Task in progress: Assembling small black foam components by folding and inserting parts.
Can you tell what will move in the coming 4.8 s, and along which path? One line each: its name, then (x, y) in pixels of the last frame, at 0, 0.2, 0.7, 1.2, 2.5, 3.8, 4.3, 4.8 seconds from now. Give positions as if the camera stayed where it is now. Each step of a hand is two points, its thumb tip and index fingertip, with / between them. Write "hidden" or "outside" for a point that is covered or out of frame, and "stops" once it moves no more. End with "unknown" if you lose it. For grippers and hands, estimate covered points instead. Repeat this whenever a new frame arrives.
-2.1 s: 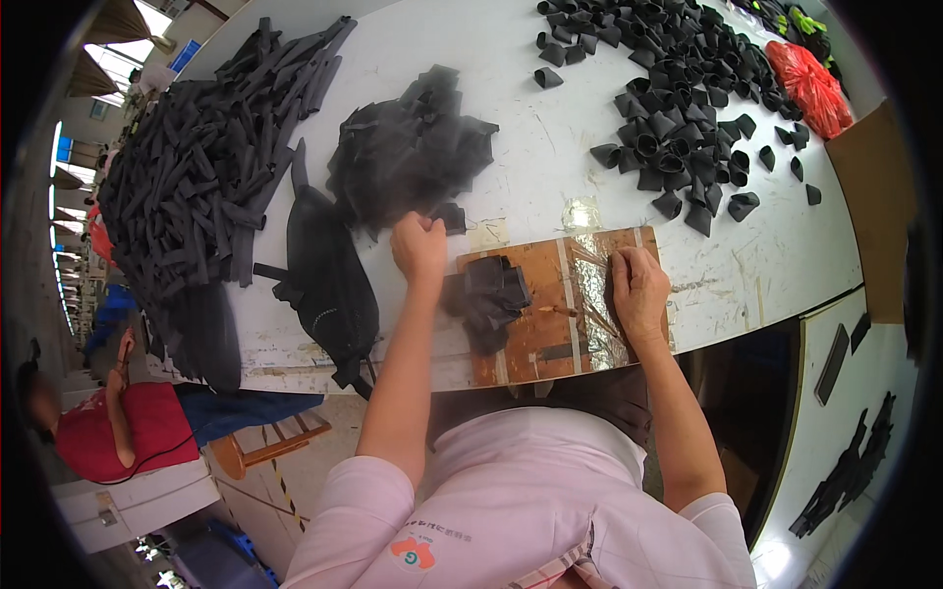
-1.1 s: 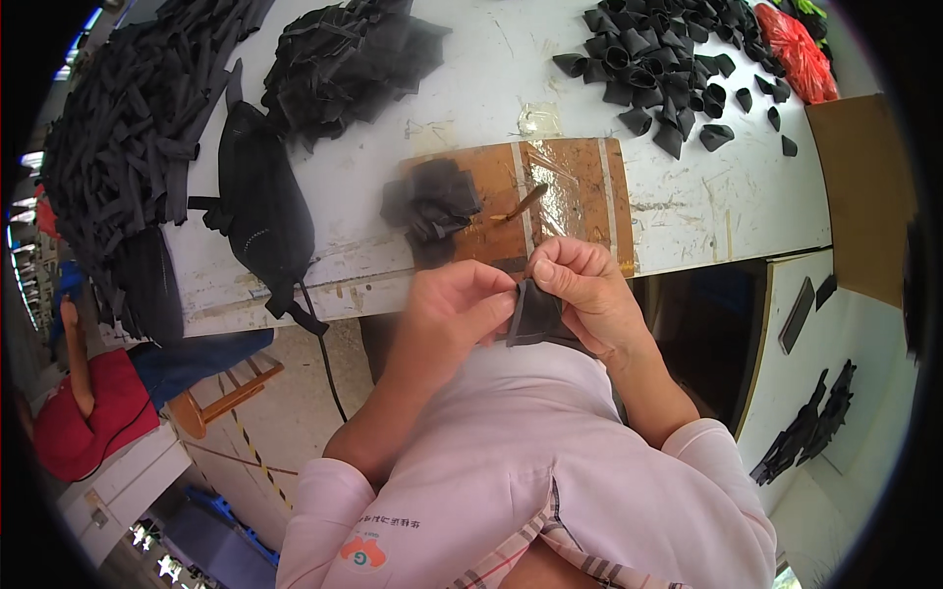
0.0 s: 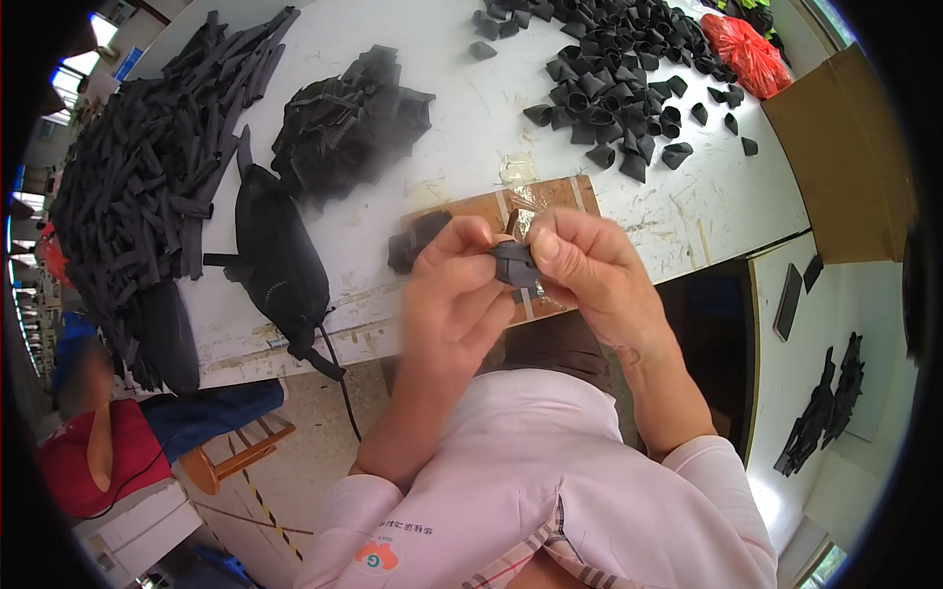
small black fabric sleeve piece: (514, 264) (505, 224) (511, 231) (489, 230) hidden hidden hidden hidden
small black fabric sleeve piece: hidden hidden hidden hidden (443, 237) (490, 267) (501, 279) (504, 243)
left hand: (472, 252)/(487, 214) (464, 222)/(487, 187) (504, 226)/(507, 211) (470, 234)/(468, 201) (423, 223)/(410, 228) (500, 285)/(498, 278) (478, 274)/(477, 260) (478, 236)/(488, 208)
right hand: (542, 230)/(538, 268) (522, 185)/(522, 225) (504, 259)/(521, 206) (517, 242)/(530, 229) (520, 278)/(516, 298) (499, 290)/(507, 268) (526, 262)/(530, 279) (514, 199)/(510, 237)

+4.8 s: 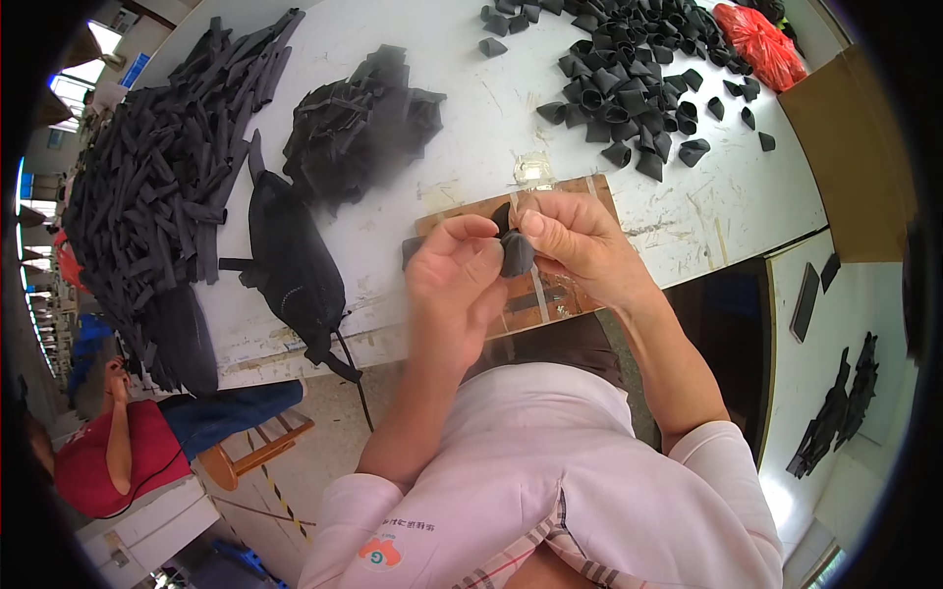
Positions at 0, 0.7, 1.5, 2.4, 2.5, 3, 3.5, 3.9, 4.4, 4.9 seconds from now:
small black fabric sleeve piece: (514, 255) (491, 246) (602, 71) hidden hidden hidden hidden hidden hidden hidden
small black fabric sleeve piece: hidden hidden hidden (534, 307) (532, 306) (516, 283) (514, 262) (516, 241) (492, 236) (502, 242)
left hand: (488, 248)/(498, 219) (452, 248)/(456, 236) (488, 236)/(474, 204) (507, 304)/(513, 296) (509, 304)/(513, 299) (495, 278)/(491, 268) (472, 252)/(482, 218) (495, 231)/(474, 178) (451, 245)/(455, 223) (501, 240)/(505, 222)
right hand: (523, 212)/(520, 248) (517, 253)/(533, 244) (611, 126)/(594, 148) (540, 283)/(529, 291) (529, 290)/(522, 296) (531, 277)/(536, 266) (536, 221)/(533, 259) (529, 213)/(526, 226) (512, 262)/(521, 233) (526, 260)/(532, 244)

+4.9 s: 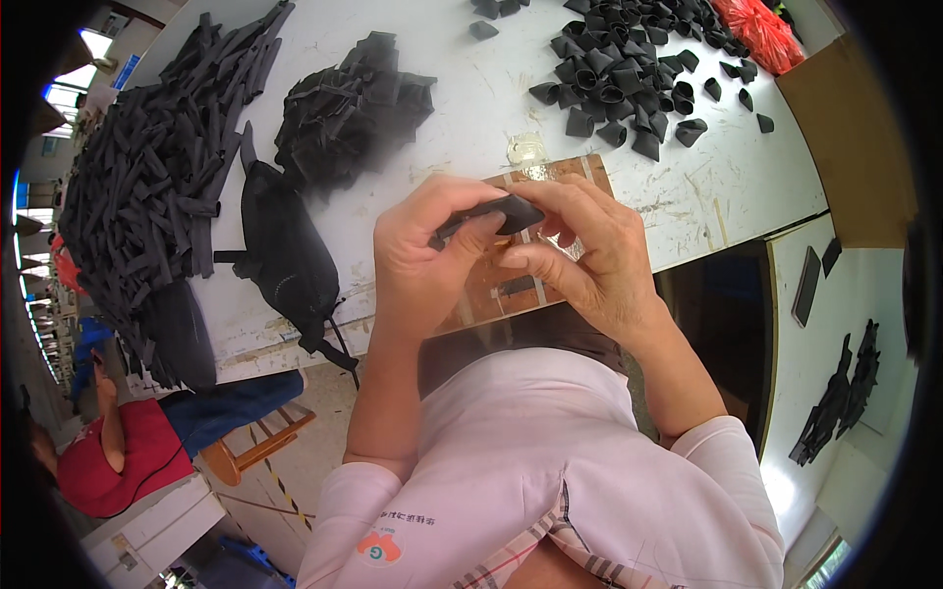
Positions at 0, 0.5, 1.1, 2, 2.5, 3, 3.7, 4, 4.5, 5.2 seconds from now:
small black fabric sleeve piece: hidden (503, 207) (526, 288) (517, 263) (498, 211) (512, 216) (492, 212) hidden hidden hidden
small black fabric sleeve piece: (446, 217) (446, 217) (446, 217) (446, 217) hidden hidden hidden hidden (482, 259) (510, 258)
left hand: (492, 216)/(497, 197) (492, 199)/(476, 189) (496, 279)/(502, 261) (499, 265)/(499, 237) (461, 213)/(480, 176) (507, 209)/(509, 192) (454, 210)/(452, 192) (449, 210)/(437, 201) (455, 237)/(452, 226) (502, 270)/(501, 268)
right hand: (519, 236)/(525, 219) (560, 210)/(550, 228) (530, 257)/(518, 262) (527, 246)/(526, 252) (513, 163)/(516, 203) (507, 232)/(524, 188) (531, 197)/(541, 196) (576, 189)/(554, 203) (480, 285)/(487, 267) (508, 285)/(525, 251)

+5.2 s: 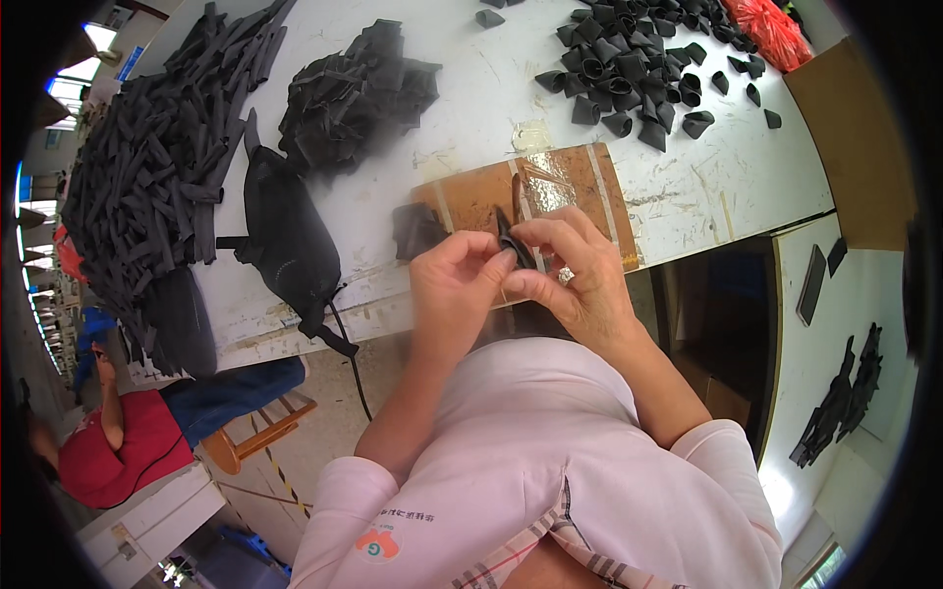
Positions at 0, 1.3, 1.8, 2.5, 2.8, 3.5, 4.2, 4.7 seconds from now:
small black fabric sleeve piece: (513, 241) (503, 196) (473, 191) (486, 213) (498, 198) hidden hidden hidden
small black fabric sleeve piece: hidden hidden hidden hidden hidden (452, 255) (512, 266) (496, 262)
left hand: (505, 255)/(504, 252) (489, 183)/(476, 131) (411, 179)/(431, 170) (440, 215)/(442, 214) (500, 213)/(493, 192) (437, 247)/(427, 241) (478, 268)/(484, 266) (485, 259)/(485, 257)
right hand: (511, 269)/(529, 235) (538, 175)/(542, 159) (503, 213)/(526, 172) (511, 208)/(513, 188) (518, 213)/(529, 198) (508, 255)/(508, 271) (509, 267)/(509, 242) (493, 294)/(500, 255)

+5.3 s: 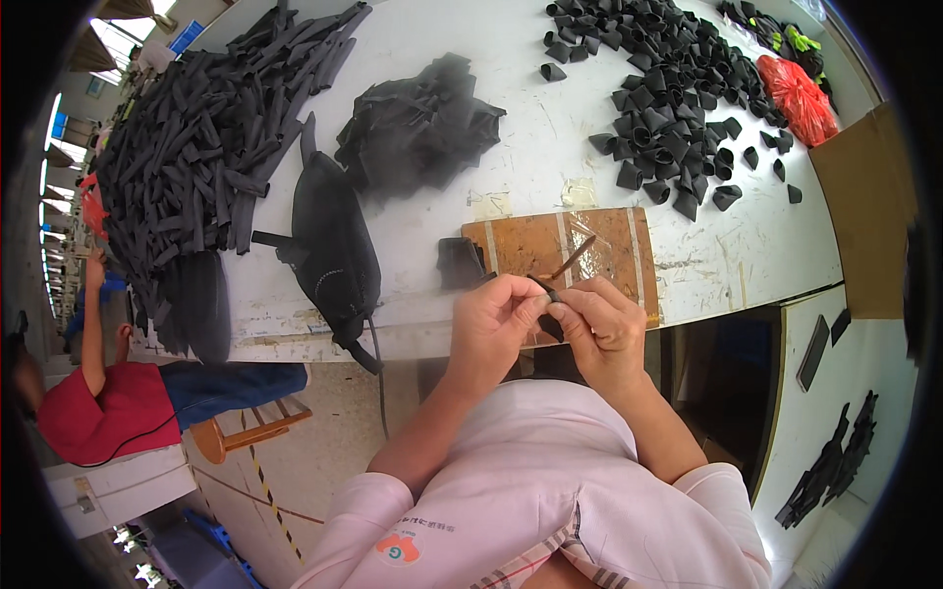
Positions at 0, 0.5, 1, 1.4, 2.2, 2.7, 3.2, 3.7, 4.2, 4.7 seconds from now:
small black fabric sleeve piece: (544, 296) (553, 298) (554, 250) (570, 253) (546, 257) (586, 241) (650, 93) (595, 111) stops
small black fabric sleeve piece: hidden hidden hidden hidden hidden (494, 295) (515, 303) (566, 316) (577, 325) (550, 300)
left hand: (546, 297)/(547, 302) (556, 310)/(555, 289) (531, 234)/(549, 215) (574, 251)/(588, 231) (554, 258)/(560, 235) (510, 305)/(484, 280) (495, 314)/(494, 313) (517, 312)/(517, 288) (541, 349)/(558, 340) (543, 329)/(537, 320)
right hand: (551, 319)/(557, 304) (572, 287)/(565, 288) (585, 207)/(583, 250) (594, 260)/(603, 222) (569, 270)/(576, 253) (625, 267)/(618, 229) (642, 224)/(637, 222) (578, 285)/(581, 297) (581, 291)/(585, 303) (551, 330)/(565, 316)

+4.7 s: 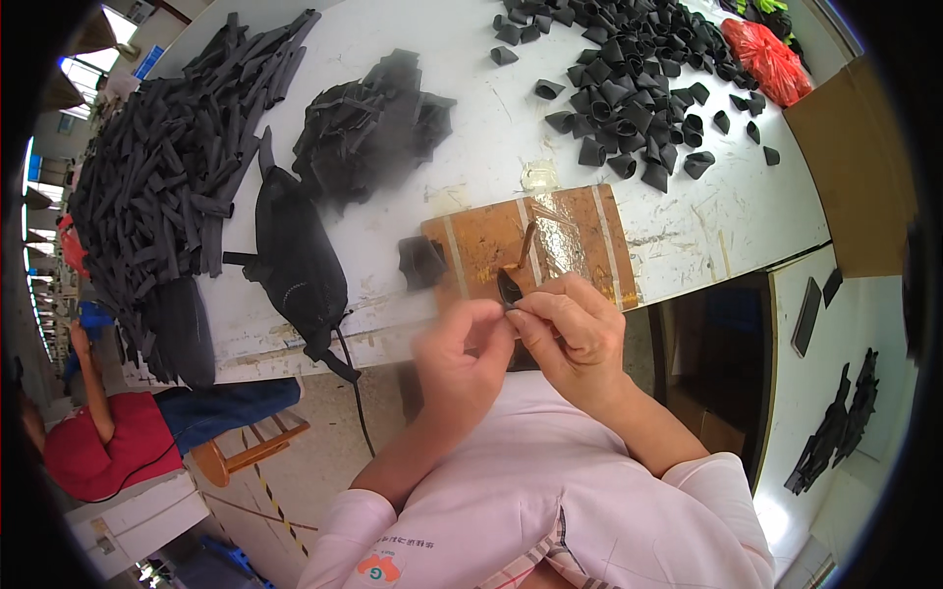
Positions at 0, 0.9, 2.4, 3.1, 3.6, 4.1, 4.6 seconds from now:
small black fabric sleeve piece: (510, 290) (518, 241) (507, 245) hidden hidden hidden hidden
small black fabric sleeve piece: hidden hidden hidden (428, 248) (458, 259) (474, 259) (455, 254)
left hand: (509, 321)/(501, 312) (474, 239)/(494, 210) (491, 236)/(493, 219) (442, 243)/(413, 243) (450, 281)/(461, 266) (448, 281)/(447, 269) (453, 278)/(450, 275)
right hand: (516, 322)/(527, 306) (538, 195)/(541, 236) (552, 267)/(548, 240) (567, 249)/(551, 272) (498, 294)/(493, 312) (487, 263)/(487, 274) (483, 276)/(501, 262)

